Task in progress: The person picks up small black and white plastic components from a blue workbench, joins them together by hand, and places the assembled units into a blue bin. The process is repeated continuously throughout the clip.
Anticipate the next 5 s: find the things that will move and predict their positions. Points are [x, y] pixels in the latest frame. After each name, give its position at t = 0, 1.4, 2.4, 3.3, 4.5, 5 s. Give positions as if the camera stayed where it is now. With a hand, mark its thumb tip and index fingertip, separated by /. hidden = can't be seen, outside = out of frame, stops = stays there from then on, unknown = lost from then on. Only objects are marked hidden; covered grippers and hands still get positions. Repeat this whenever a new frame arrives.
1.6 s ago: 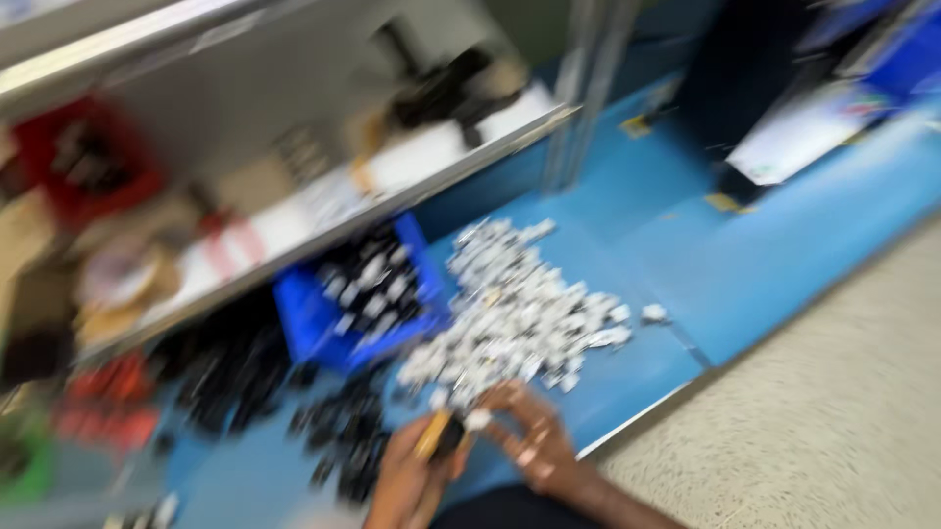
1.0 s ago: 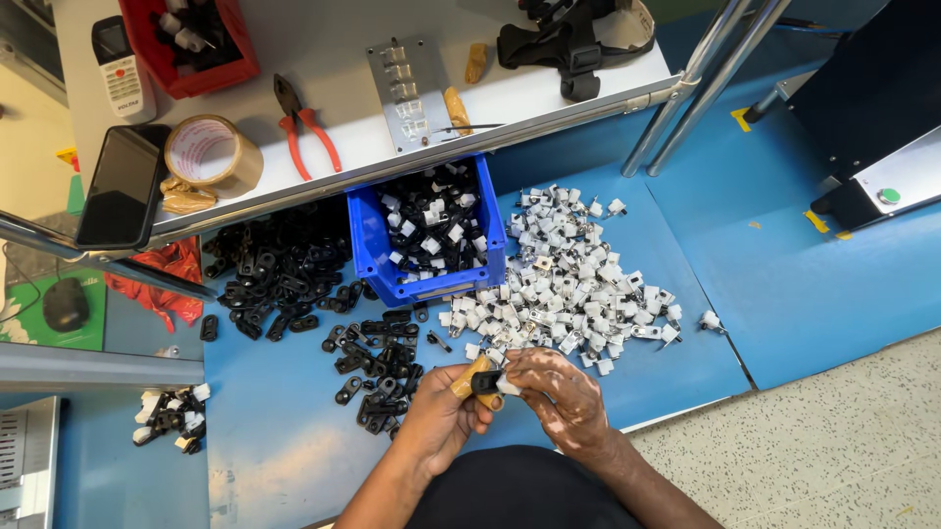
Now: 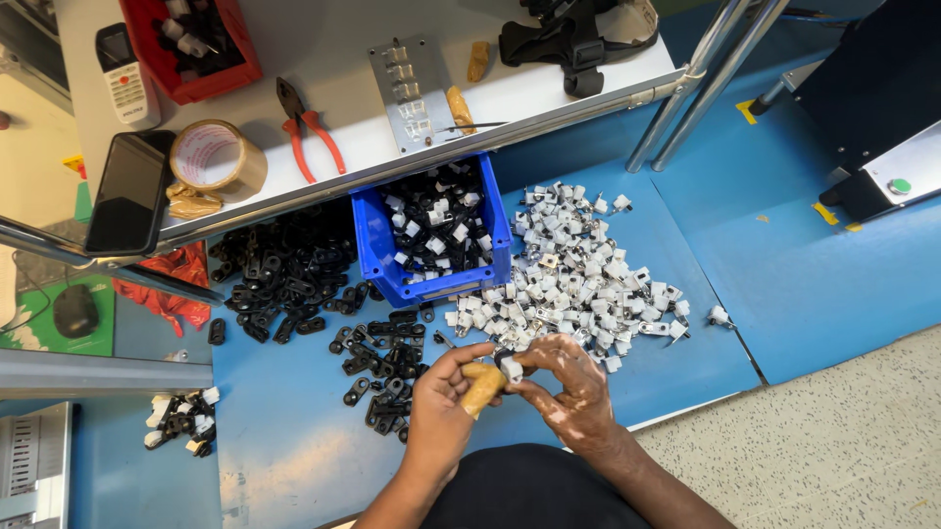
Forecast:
white plastic component: [512, 369] [498, 391] [466, 407] [510, 376] hidden [475, 396]
black plastic housing: [501, 361] [464, 368] [446, 393] [320, 408] hidden hidden
left hand: [498, 383]/[493, 347] [472, 375]/[451, 346] [434, 411]/[434, 387] [320, 421]/[308, 406] [454, 401]/[460, 385] [447, 404]/[457, 392]
right hand: [511, 389]/[519, 359] [481, 408]/[481, 369] [431, 446]/[449, 394] [509, 390]/[507, 377] [466, 372]/[458, 352] [479, 405]/[461, 387]

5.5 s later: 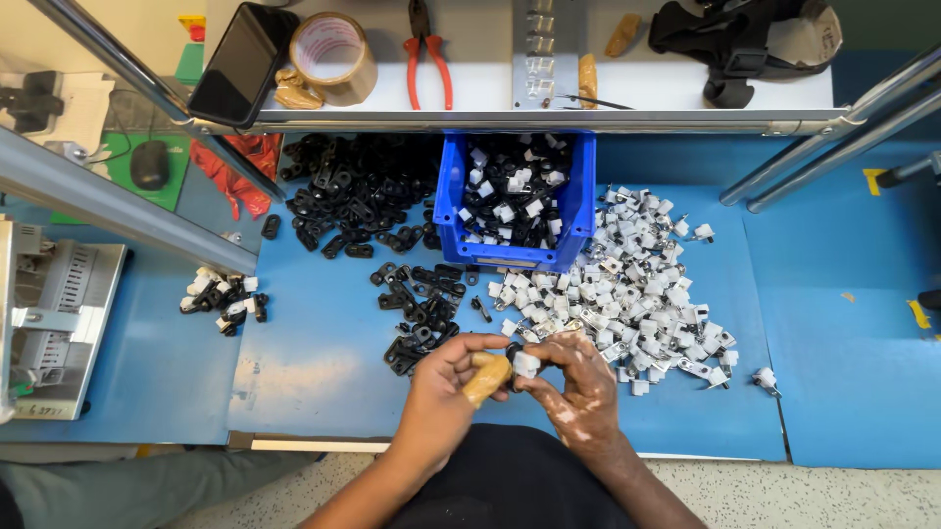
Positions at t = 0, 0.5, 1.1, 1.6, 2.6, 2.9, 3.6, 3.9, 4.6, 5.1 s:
white plastic component: [526, 364] [531, 377] [530, 371] [514, 379] [529, 189] hidden hidden hidden hidden hidden
black plastic housing: hidden hidden hidden hidden hidden [476, 337] [496, 340] [509, 349] [502, 369] [522, 366]
left hand: [502, 377]/[508, 342] [499, 380]/[504, 351] [501, 363]/[492, 336] [492, 364]/[495, 341] [481, 355]/[472, 335] [468, 340]/[473, 327] [488, 353]/[501, 335] [506, 371]/[508, 336] [493, 353]/[509, 364] [509, 372]/[512, 339]
right hand: [518, 384]/[530, 350] [513, 400]/[532, 364] [508, 376]/[517, 358] [494, 398]/[516, 370] [515, 350]/[525, 314] [530, 380]/[523, 363] [524, 374]/[524, 344] [523, 374]/[520, 344] [528, 374]/[526, 356] [523, 371]/[529, 339]

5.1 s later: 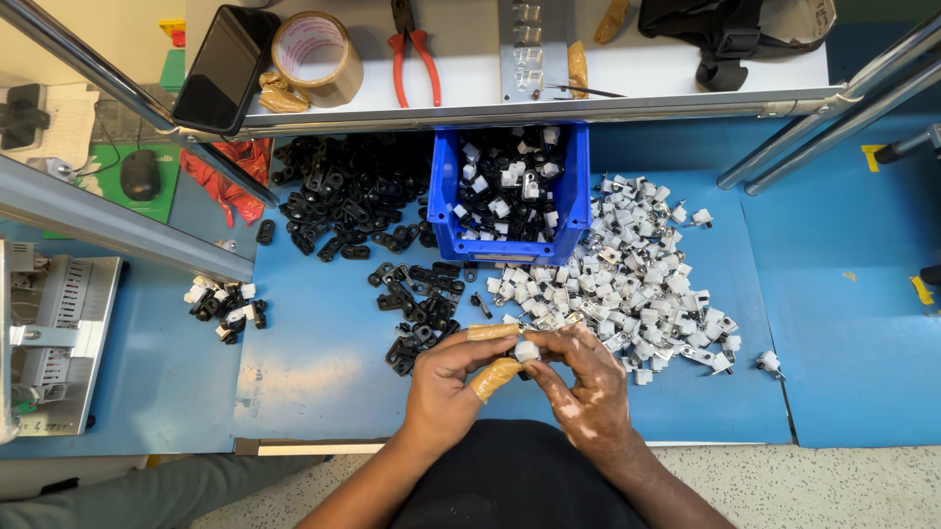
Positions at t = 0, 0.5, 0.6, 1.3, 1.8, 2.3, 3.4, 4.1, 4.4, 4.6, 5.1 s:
white plastic component: [526, 351] [524, 363] [527, 368] [565, 370] [558, 378] [526, 387] [510, 377] hidden hidden hidden hidden
black plastic housing: [522, 364] [515, 376] [518, 383] [537, 366] [540, 363] [528, 360] [508, 362] hidden hidden hidden hidden
white plastic component: hidden hidden hidden hidden hidden hidden hidden hidden [528, 336] [554, 346] [551, 372]
black plastic housing: hidden hidden hidden hidden hidden hidden hidden [461, 322] [464, 347] [495, 353] [516, 374]
left hand: [509, 371]/[511, 337] [510, 362]/[509, 336] [507, 372]/[506, 339] [508, 381]/[507, 354] [519, 361]/[510, 326] [511, 358]/[506, 328] [484, 351]/[474, 311] [463, 332]/[463, 307] [453, 372]/[466, 329] [478, 357]/[484, 331] [509, 359]/[522, 367]
right hand: [524, 369]/[528, 336] [518, 382]/[530, 352] [525, 382]/[538, 355] [537, 391]/[551, 362] [529, 378]/[540, 362] [513, 403]/[530, 371] [499, 385]/[511, 355] [494, 346]/[511, 316] [517, 353]/[523, 328] [541, 363]/[545, 340] [551, 382]/[552, 362]

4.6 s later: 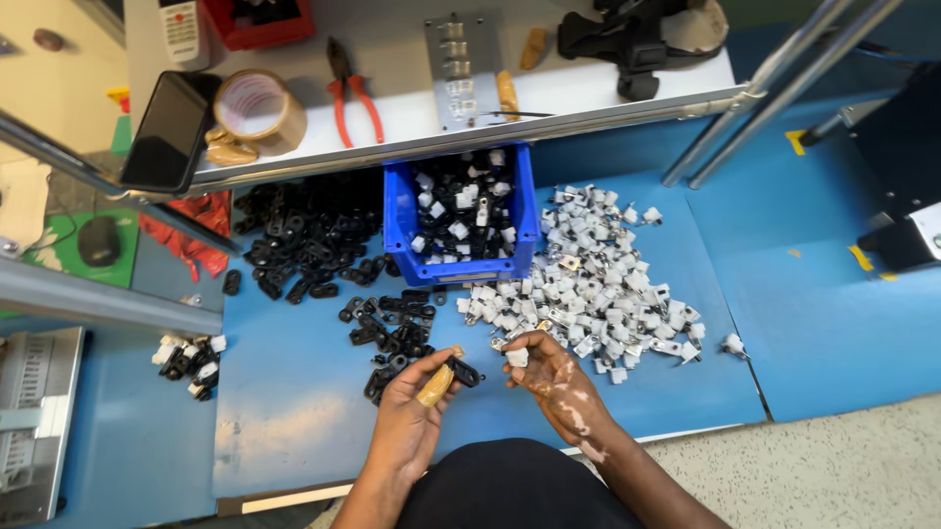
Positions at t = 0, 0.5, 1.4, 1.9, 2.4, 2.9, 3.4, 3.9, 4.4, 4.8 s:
white plastic component: [518, 357] [512, 382] hidden hidden hidden [543, 352] [499, 380] [504, 397] [474, 252] hidden
black plastic housing: [463, 372] [484, 389] hidden hidden hidden hidden [494, 354] [511, 372] hidden hidden
left hand: [446, 378]/[451, 351] [476, 376]/[490, 381] unknown
right hand: [507, 375]/[510, 352] [514, 391]/[511, 372] unknown

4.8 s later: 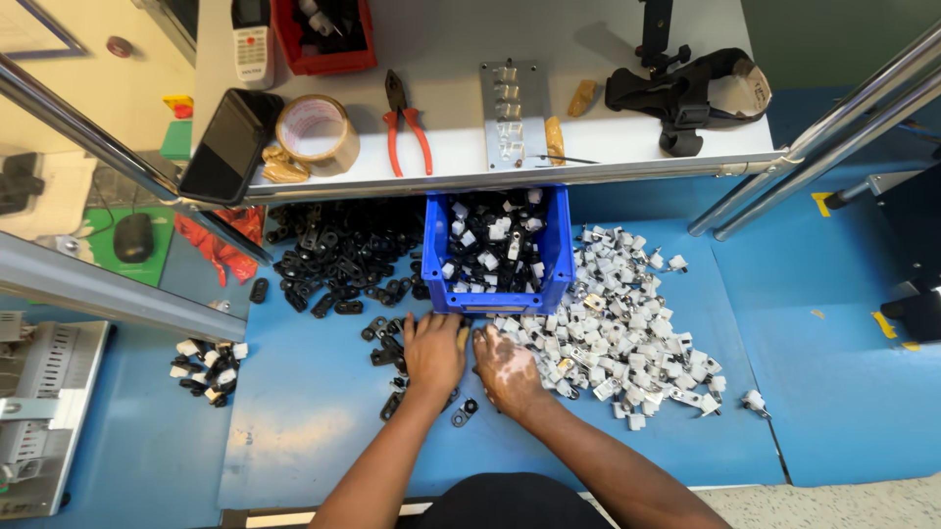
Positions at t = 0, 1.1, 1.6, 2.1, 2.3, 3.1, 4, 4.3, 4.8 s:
white plastic component: hidden [541, 402] [537, 416] [542, 413] [541, 427] [571, 418] [540, 456] [539, 445] hidden
black plastic housing: hidden [515, 416] [521, 421] [530, 404] [532, 417] [539, 413] [542, 422] [545, 417] hidden
left hand: [463, 332]/[457, 316] [505, 401]/[516, 406] [514, 415]/[523, 404] [515, 426]/[512, 382] [529, 430]/[523, 394] [516, 421]/[506, 398] [536, 431]/[529, 395] [528, 430]/[527, 395] [482, 390]/[473, 374]
right hand: [487, 371]/[483, 336] [545, 413]/[548, 392] [542, 429]/[538, 402] [537, 436]/[546, 401] [535, 447]/[550, 416] [544, 427]/[561, 401] [517, 480]/[554, 437] [514, 471]/[549, 429] [524, 380]/[530, 322]

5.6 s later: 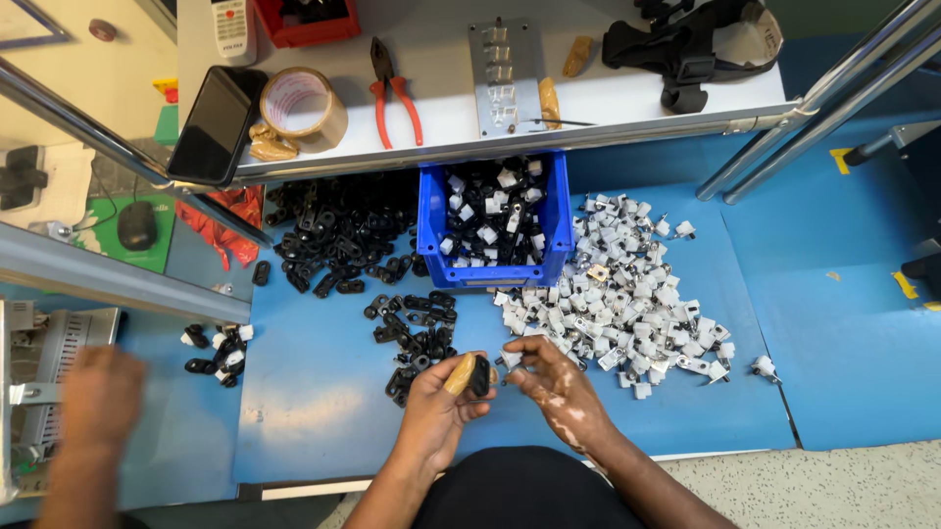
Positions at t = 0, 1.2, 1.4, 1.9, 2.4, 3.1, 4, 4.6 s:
white plastic component: [510, 359] [505, 386] [509, 395] [532, 393] [557, 397] [522, 409] [525, 423] [524, 260]
black plastic housing: [479, 376] [496, 395] [500, 400] [516, 388] [525, 393] [514, 387] [529, 392] hidden
left hand: [469, 367]/[485, 360] [493, 390]/[488, 365] [496, 390]/[485, 371] [498, 399]/[495, 370] [499, 394]/[495, 374] [506, 382]/[493, 352] [515, 411]/[508, 371] [460, 334]/[451, 322]
right hand: [516, 374]/[514, 353] [504, 410]/[514, 371] [505, 407]/[510, 375] [520, 411]/[528, 382] [529, 406]/[538, 395] [514, 420]/[519, 392] [495, 449]/[534, 409] [525, 341]/[592, 289]

